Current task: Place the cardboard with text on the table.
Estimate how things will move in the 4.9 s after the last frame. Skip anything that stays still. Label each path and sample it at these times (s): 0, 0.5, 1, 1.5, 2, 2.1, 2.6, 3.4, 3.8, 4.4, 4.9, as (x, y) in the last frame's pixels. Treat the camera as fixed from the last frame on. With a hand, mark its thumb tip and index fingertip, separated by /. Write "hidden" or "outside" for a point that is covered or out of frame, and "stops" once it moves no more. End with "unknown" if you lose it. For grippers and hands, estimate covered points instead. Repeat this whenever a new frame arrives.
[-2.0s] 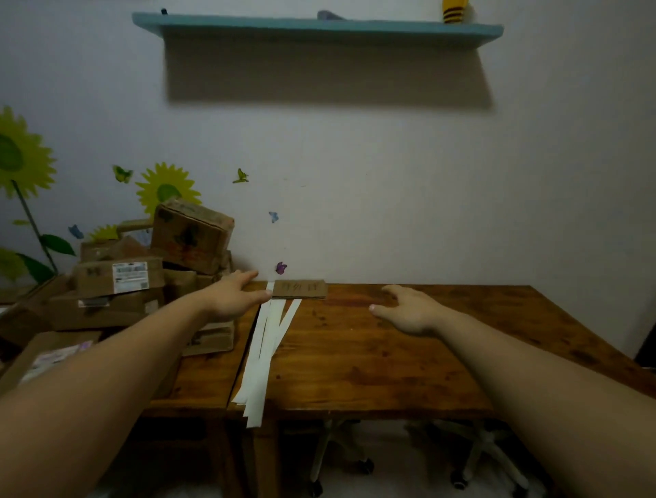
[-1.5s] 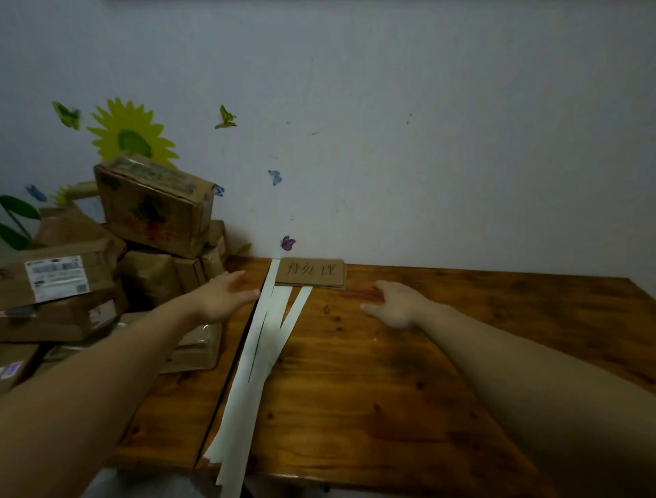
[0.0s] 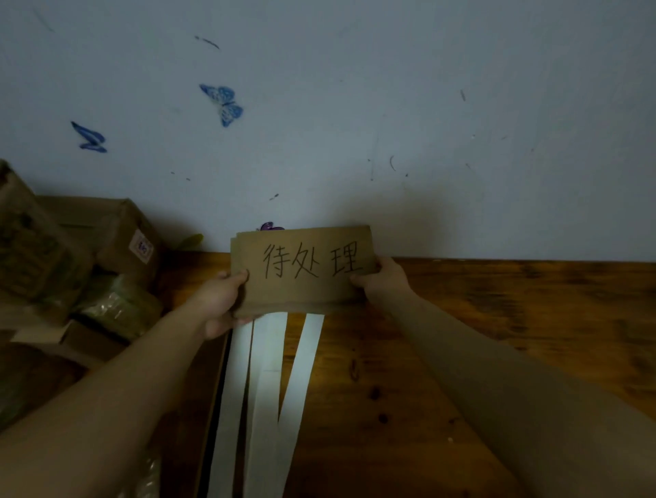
cardboard sign 待处理: (304, 267) (370, 285) (348, 283) (337, 283) stops
cardboard sign 处理中: hidden (237, 255) (236, 262) (313, 261) (462, 289) (485, 295) (487, 296) (486, 290) stops
cardboard sign 已完成: hidden hidden hidden hidden (330, 262) (349, 257) (408, 256) (576, 291) outside outside outside
cardboard sign 异常: hidden hidden hidden hidden hidden hidden hidden (394, 251) (456, 233) (485, 257) (561, 262)
left hand: (248, 274)/(254, 274) (169, 241)/(173, 238) (164, 260)/(162, 252) (241, 269)/(244, 260) (268, 267)/(263, 256) (288, 263)/(282, 252) (357, 268)/(343, 255) (475, 293)/(480, 284) (515, 266)/(500, 257) (557, 282)/(542, 277) outside
right hand: (353, 278)/(364, 260) (421, 293)/(418, 288) (355, 308)/(356, 283) (362, 265)/(369, 255) (527, 298)/(524, 290) (550, 299)/(542, 297) (507, 332)/(496, 303) (625, 293)/(607, 290) outside outside/(653, 311) outside

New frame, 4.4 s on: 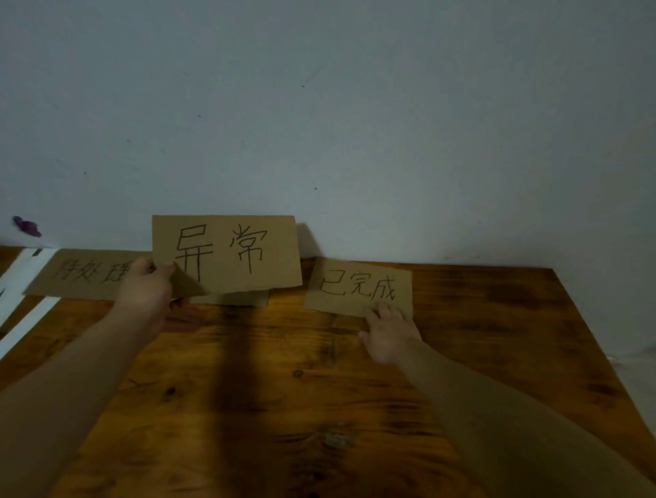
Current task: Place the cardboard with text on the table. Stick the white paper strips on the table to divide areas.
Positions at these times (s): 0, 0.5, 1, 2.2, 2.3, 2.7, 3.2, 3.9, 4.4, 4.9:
cardboard sign 已完成: (359, 290) (326, 293) stops
cardboard sign 异常: (228, 254) (303, 261) (455, 281) (507, 284) stops
left hand: (167, 262)/(172, 259) (243, 267)/(247, 259) (434, 302)/(424, 269) (344, 316)/(316, 276) (261, 343)/(231, 298) outside outside outside outside outside
right hand: (360, 328)/(366, 304) (360, 283)/(379, 248) (512, 313)/(522, 288) (433, 300)/(443, 275) (370, 313)/(385, 283) (33, 410)/(92, 352) outside outside outside outside

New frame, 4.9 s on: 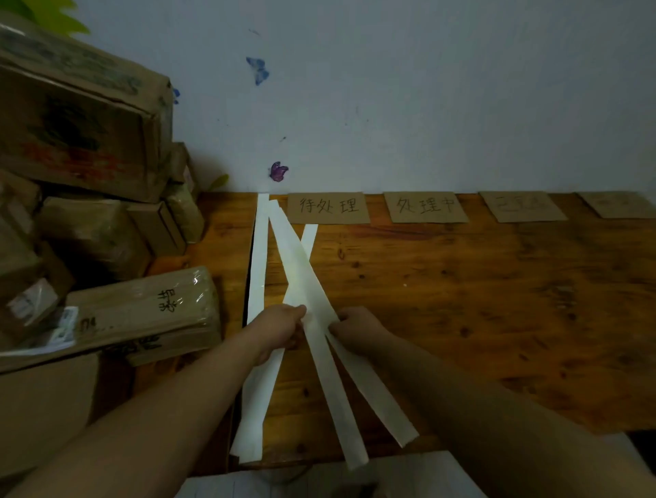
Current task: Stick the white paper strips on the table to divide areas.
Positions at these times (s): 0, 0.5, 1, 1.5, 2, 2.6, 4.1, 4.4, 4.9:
white paper strip: (323, 313) (388, 310) (420, 277) (408, 299) (410, 308) stops
white paper strip: (314, 334) (314, 334) (314, 334) (314, 334) (314, 334) (328, 340) (539, 280) (540, 287) (540, 299)
left hand: (304, 305)/(308, 319) (362, 243)/(359, 232) (405, 226)/(394, 211) (402, 284)/(398, 258) (323, 307)/(310, 278) (284, 362)/(288, 323) (521, 218)/(506, 202) (524, 259)/(506, 228) (533, 281)/(521, 251)
right hand: (332, 323)/(330, 323) (389, 315)/(386, 311) (428, 296)/(427, 270) (419, 329)/(409, 314) (373, 319)/(373, 308) (335, 369)/(344, 358) (549, 297)/(539, 282) (555, 311)/(540, 293) (562, 330)/(547, 315)

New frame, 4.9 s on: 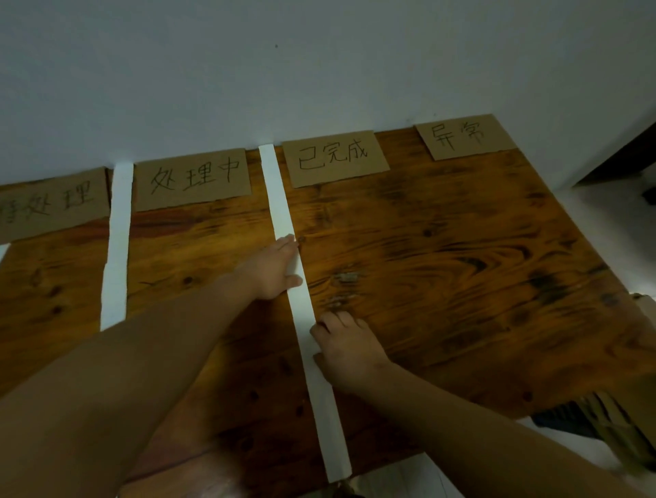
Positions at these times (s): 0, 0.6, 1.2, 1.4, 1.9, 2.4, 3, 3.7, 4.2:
white paper strip: outside outside outside outside outside (25, 423) (23, 438) outside outside
left hand: (302, 275)/(296, 233) (245, 282)/(228, 244) outside outside outside outside outside outside outside
right hand: (312, 346)/(308, 323) (295, 340)/(294, 316) outside outside outside outside outside outside outside

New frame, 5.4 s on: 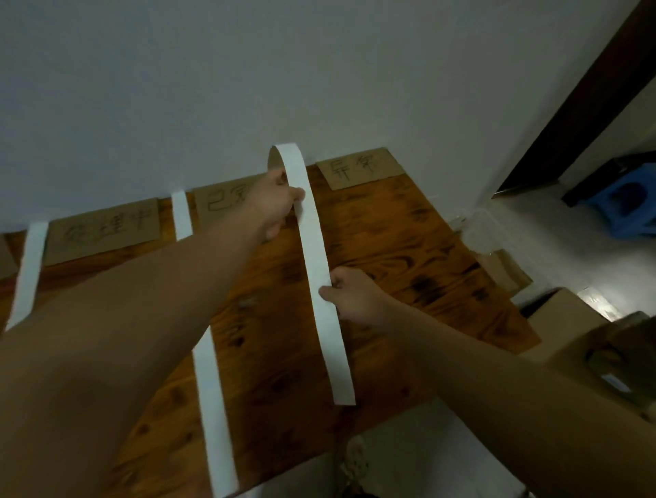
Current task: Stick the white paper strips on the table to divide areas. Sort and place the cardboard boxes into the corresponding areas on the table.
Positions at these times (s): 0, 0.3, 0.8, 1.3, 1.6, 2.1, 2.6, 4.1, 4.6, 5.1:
cardboard sign 待处理: (6, 259) (6, 259) (6, 259) (6, 259) (6, 259) (6, 259) outside outside stops
white paper strip: (318, 272) (353, 263) (362, 265) (370, 285) stops
left hand: (303, 194)/(296, 171) (337, 221)/(315, 191) (352, 256)/(342, 230) (167, 275)/(149, 245) outside outside outside outside unknown
right hand: (317, 287)/(318, 291) (360, 280)/(356, 272) (370, 293)/(363, 271) (225, 281)/(227, 258) (5, 347)/(30, 309) outside outside outside outside unknown

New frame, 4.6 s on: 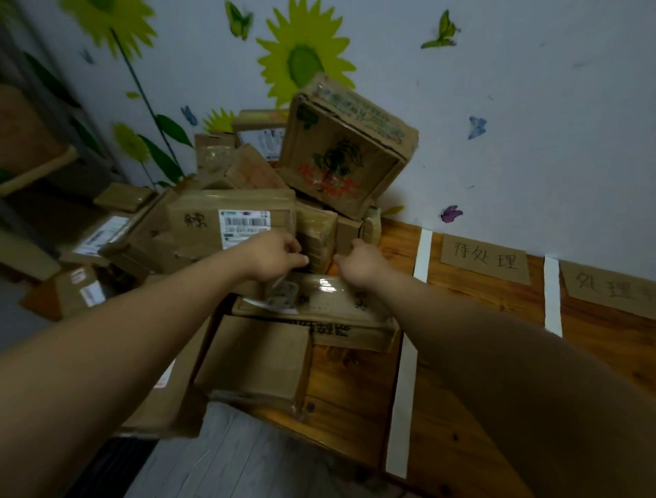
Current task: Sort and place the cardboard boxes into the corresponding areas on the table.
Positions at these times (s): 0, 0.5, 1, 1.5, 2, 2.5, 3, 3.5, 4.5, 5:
small cardboard box with barcode label: (232, 221) (230, 222) (295, 201) outside hidden outside outside outside outside outside
left hand: (308, 255)/(302, 250) (176, 193)/(181, 208) (242, 215)/(240, 166) outside outside outside outside outside outside outside
right hand: (334, 253)/(351, 246) (267, 205)/(288, 202) (342, 204)/(352, 188) outside unknown

